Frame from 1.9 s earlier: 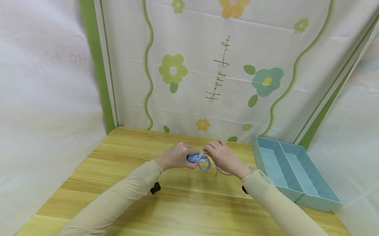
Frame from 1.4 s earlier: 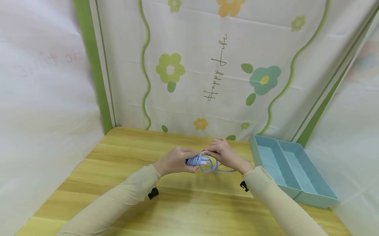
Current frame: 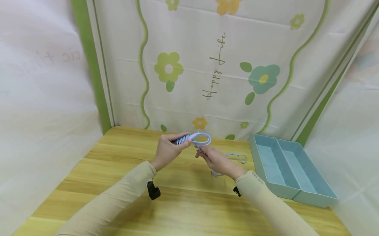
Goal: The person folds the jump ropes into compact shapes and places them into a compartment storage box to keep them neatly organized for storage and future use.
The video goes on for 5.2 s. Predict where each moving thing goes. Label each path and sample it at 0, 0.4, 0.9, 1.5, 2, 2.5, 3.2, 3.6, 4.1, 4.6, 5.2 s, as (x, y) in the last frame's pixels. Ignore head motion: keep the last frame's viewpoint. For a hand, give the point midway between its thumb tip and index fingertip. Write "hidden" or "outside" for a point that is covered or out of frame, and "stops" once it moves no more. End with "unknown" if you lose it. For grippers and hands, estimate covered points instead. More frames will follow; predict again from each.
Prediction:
light blue jump rope: (187, 138) (186, 135) (186, 135) (188, 133) (193, 144) (192, 148) (192, 148) (192, 148) (193, 148) (192, 155) (192, 158)
left hand: (190, 138) (188, 135) (188, 134) (190, 134) (194, 147) (193, 150) (190, 150) (190, 150) (192, 150) (192, 158) (194, 161)
right hand: (197, 153) (194, 156) (195, 162) (199, 155) (202, 157) (198, 158) (204, 152) (202, 157) (203, 152) (201, 151) (200, 149)

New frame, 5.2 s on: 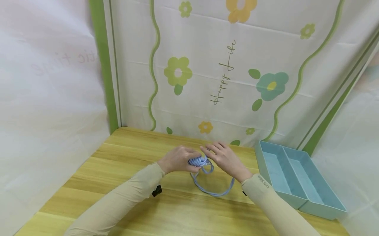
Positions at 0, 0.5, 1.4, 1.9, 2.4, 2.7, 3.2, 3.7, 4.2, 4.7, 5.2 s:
light blue jump rope: (199, 161) (200, 162) (197, 164) (200, 166) (202, 167) (202, 166) (197, 151) (195, 146) (197, 148) (198, 153) (197, 155)
left hand: (201, 164) (202, 165) (199, 166) (202, 169) (207, 168) (206, 168) (201, 152) (200, 145) (200, 149) (200, 157) (199, 157)
right hand: (206, 153) (206, 156) (211, 157) (208, 154) (205, 157) (205, 157) (210, 163) (201, 165) (204, 162) (204, 166) (204, 167)

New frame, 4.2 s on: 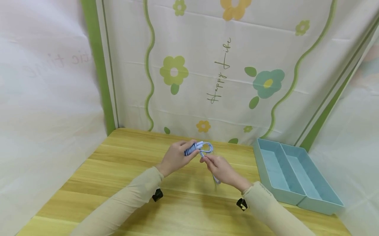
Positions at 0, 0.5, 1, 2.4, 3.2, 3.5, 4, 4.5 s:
light blue jump rope: (194, 147) (195, 153) (195, 154) (199, 164) (204, 169) (205, 171) (204, 169) (198, 158)
left hand: (197, 148) (198, 156) (196, 156) (202, 167) (207, 171) (209, 172) (209, 170) (203, 159)
right hand: (201, 162) (201, 165) (201, 166) (207, 161) (210, 164) (211, 164) (211, 163) (208, 163)

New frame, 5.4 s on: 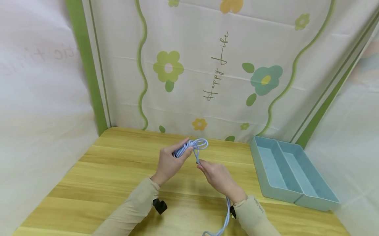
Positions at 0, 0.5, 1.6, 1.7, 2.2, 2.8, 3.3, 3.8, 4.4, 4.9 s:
light blue jump rope: (187, 147) (188, 148) (188, 151) (185, 149) (184, 148) (190, 156) (193, 162) (194, 165) (197, 169) (199, 171)
left hand: (190, 145) (192, 146) (192, 151) (190, 149) (187, 148) (192, 157) (197, 164) (198, 167) (200, 171) (202, 172)
right hand: (198, 169) (198, 166) (201, 167) (202, 165) (205, 167) (204, 168) (201, 167) (203, 163) (204, 164) (204, 168)

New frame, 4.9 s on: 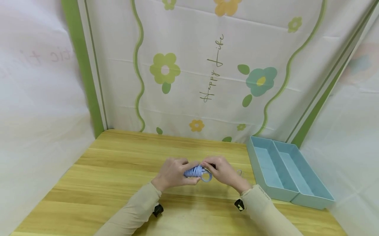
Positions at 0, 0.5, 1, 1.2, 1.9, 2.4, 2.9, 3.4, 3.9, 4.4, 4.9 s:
light blue jump rope: (196, 171) (196, 173) (196, 171) (195, 170) (197, 171) (198, 171) (194, 156) (195, 159) (198, 163) stops
left hand: (199, 173) (201, 176) (199, 174) (198, 172) (203, 172) (204, 173) (199, 158) (198, 160) (201, 166) stops
right hand: (201, 168) (199, 170) (202, 166) (204, 162) (204, 166) (204, 165) (203, 173) (206, 176) (208, 175) (206, 173) (203, 170)

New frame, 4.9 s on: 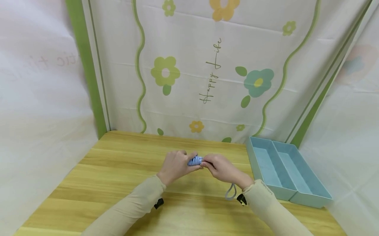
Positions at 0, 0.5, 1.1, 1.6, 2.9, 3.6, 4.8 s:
light blue jump rope: (195, 161) (194, 162) (193, 165) (196, 167) (197, 169) (197, 166) (192, 153)
left hand: (198, 164) (196, 164) (196, 167) (199, 169) (203, 169) (202, 168) (197, 155)
right hand: (202, 168) (202, 168) (208, 162) (207, 159) (205, 157) (205, 161) (201, 175)

